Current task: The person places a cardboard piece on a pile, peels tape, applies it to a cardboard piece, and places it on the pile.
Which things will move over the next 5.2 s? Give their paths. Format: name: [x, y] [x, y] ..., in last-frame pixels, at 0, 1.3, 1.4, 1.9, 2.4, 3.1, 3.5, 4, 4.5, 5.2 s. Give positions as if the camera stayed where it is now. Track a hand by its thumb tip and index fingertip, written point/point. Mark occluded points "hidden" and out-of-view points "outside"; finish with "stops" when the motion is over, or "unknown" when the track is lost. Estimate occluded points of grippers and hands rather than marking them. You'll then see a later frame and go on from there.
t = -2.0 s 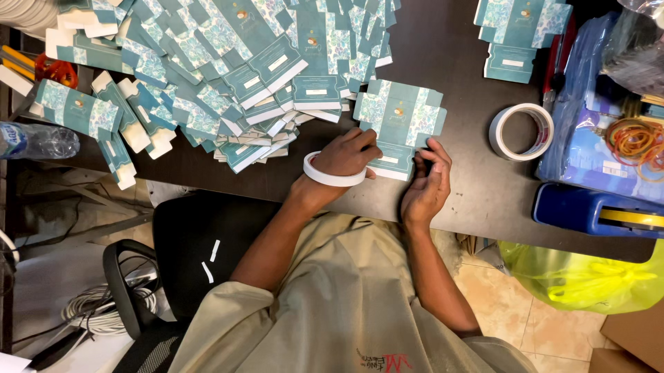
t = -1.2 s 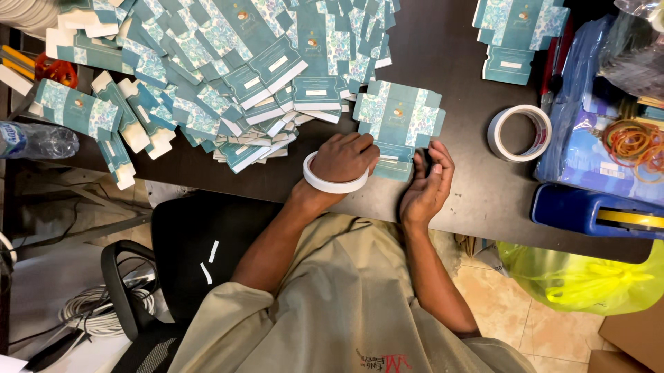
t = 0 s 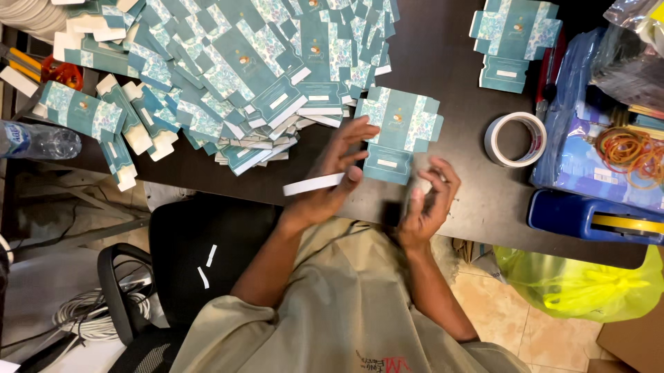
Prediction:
narrow white tape roll: [314, 184] [350, 176] [350, 177] [350, 182] [353, 187] [351, 179] stops
left hand: [358, 175]/[367, 118] [356, 165]/[397, 161] [360, 166]/[399, 162] [387, 188]/[413, 178] [399, 186]/[397, 181] [388, 177]/[385, 171] stops
right hand: [418, 186]/[420, 170] [379, 197]/[385, 183] [374, 198]/[385, 183] [396, 190]/[392, 184] [421, 188]/[431, 185] [425, 180]/[425, 170] [417, 180]/[414, 170] stops

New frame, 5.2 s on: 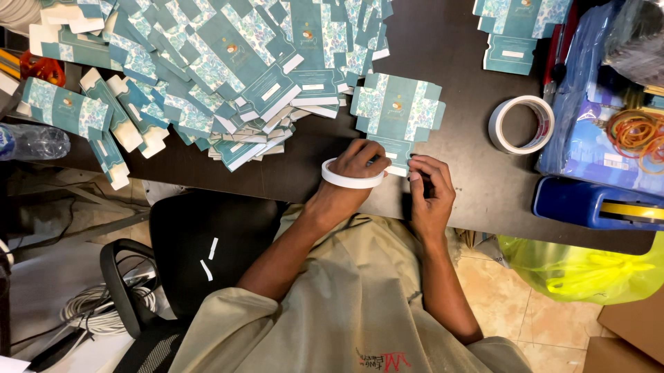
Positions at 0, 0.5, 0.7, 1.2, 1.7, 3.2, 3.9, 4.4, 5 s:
narrow white tape roll: [353, 174] [343, 166] [331, 163] [329, 166] [330, 166] [333, 180] [331, 177] stops
left hand: [389, 170]/[382, 168] [386, 172]/[386, 163] [370, 160]/[378, 158] [365, 157]/[375, 158] [365, 158]/[377, 160] [361, 172]/[376, 163] [360, 168]/[375, 163] [362, 179]/[381, 158] [361, 181]/[384, 153]
right hand: [416, 170]/[412, 162] [407, 167]/[409, 160] [406, 168]/[408, 161] [406, 168]/[408, 161] [406, 168]/[408, 161] [377, 164]/[392, 140] stops

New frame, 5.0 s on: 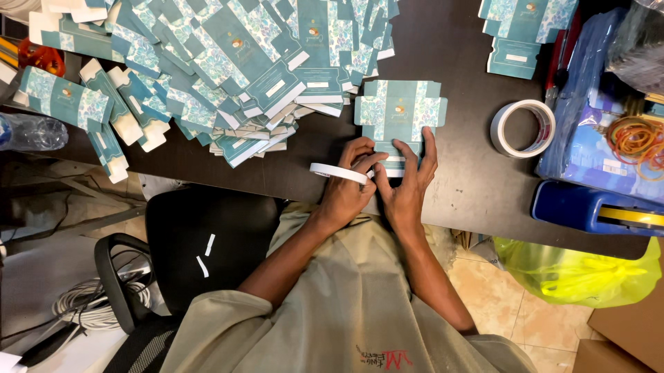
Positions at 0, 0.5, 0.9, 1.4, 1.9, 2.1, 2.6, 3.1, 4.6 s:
narrow white tape roll: [338, 173] [338, 173] [334, 178] [340, 188] [341, 179] [316, 179] [228, 170] [353, 180] [370, 176]
flat teal floral cardboard box blank: [399, 121] [400, 121] [405, 118] [404, 119] [405, 117] [411, 109] [240, 17] [243, 25] [243, 25]
flat teal floral cardboard box blank: hidden hidden hidden hidden hidden [405, 133] [405, 133] [405, 133] [415, 120]
left hand: [363, 180]/[388, 152] [362, 182]/[388, 154] [359, 188]/[385, 157] [386, 176]/[388, 155] [395, 156]/[385, 152] [376, 144]/[378, 137] [260, 108]/[251, 81] [386, 190]/[394, 145] [408, 172]/[408, 167]
right hand: [377, 162]/[395, 142] [376, 163]/[394, 142] [381, 158]/[398, 139] [426, 165]/[421, 147] [441, 171]/[442, 151] [444, 173]/[445, 152] [442, 172]/[441, 156] [372, 197]/[379, 181] [421, 175]/[430, 166]

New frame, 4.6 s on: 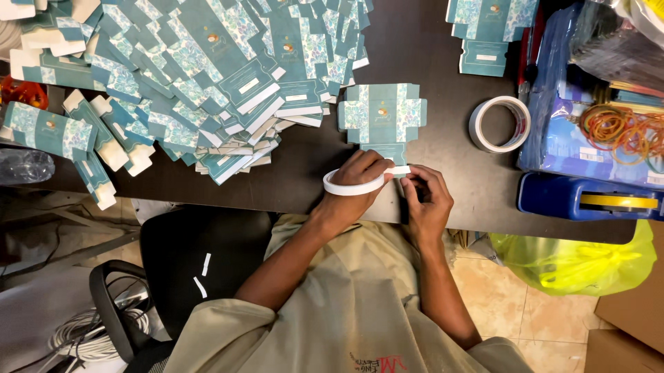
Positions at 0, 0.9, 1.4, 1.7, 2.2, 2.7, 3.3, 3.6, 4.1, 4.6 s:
narrow white tape roll: [354, 182] [356, 184] [356, 185] [356, 185] [322, 178] [321, 181] [322, 182] [322, 184] [320, 182] [319, 188]
left hand: [390, 175]/[389, 170] [388, 175]/[388, 171] [388, 175]/[387, 174] [389, 177]/[388, 174] [362, 165]/[369, 157] [361, 166]/[370, 156] [361, 166]/[369, 156] [360, 166]/[369, 156] [352, 169]/[368, 156] [352, 178]/[371, 158]
right hand: [404, 177]/[412, 168] [414, 176]/[410, 167] [409, 170]/[409, 168] [412, 168]/[409, 166] [406, 168]/[410, 165] [407, 168]/[409, 165] [403, 167]/[413, 157] [363, 169]/[379, 150] [361, 168]/[371, 152] [376, 168]/[377, 154]

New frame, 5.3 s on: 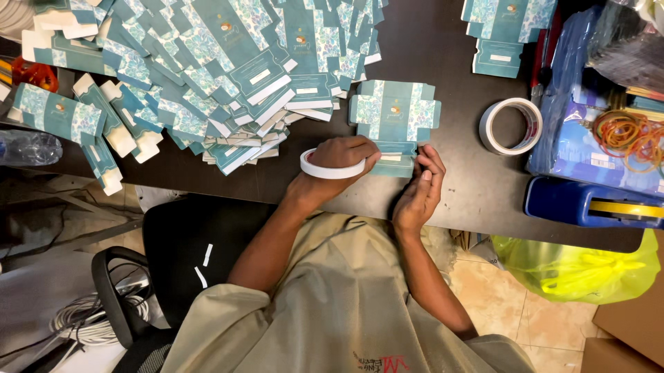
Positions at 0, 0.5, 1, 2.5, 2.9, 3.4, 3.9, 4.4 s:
narrow white tape roll: [333, 164] [209, 177] [298, 183] [338, 191] [349, 188] [353, 186] stops
flat teal floral cardboard box blank: [394, 120] [290, 32] [241, 44] stops
left hand: [379, 155]/[378, 153] [248, 103]/[251, 107] [336, 163]/[347, 126] [392, 182]/[387, 174] [396, 172]/[391, 164] stops
right hand: [430, 173]/[421, 159] [430, 173]/[418, 159] [389, 185]/[384, 175] [406, 183]/[417, 172] [406, 176]/[417, 162] [409, 173]/[417, 162] [410, 173]/[417, 161] [418, 171]/[418, 162]

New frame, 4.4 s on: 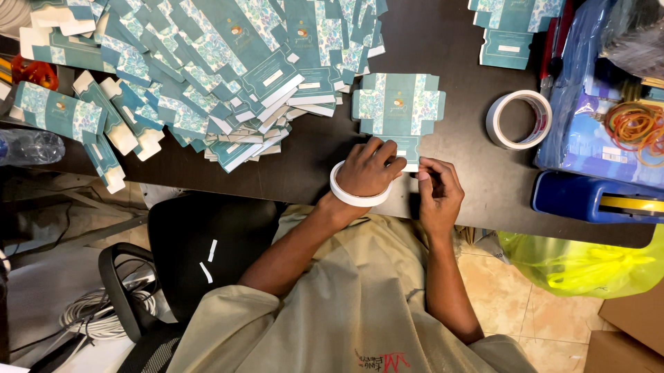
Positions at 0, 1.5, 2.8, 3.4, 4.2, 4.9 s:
narrow white tape roll: [360, 184] [333, 173] [333, 179] [324, 171] [323, 185] [334, 162]
left hand: [406, 168]/[394, 167] [377, 154]/[387, 154] [376, 157]/[385, 157] [365, 160]/[379, 162] [357, 168]/[384, 158] [390, 167]/[388, 152]
right hand: [424, 170]/[424, 160] [419, 164]/[421, 163] [380, 160]/[403, 138] [373, 161]/[385, 143] [388, 160]/[390, 142] [441, 167]/[431, 154]

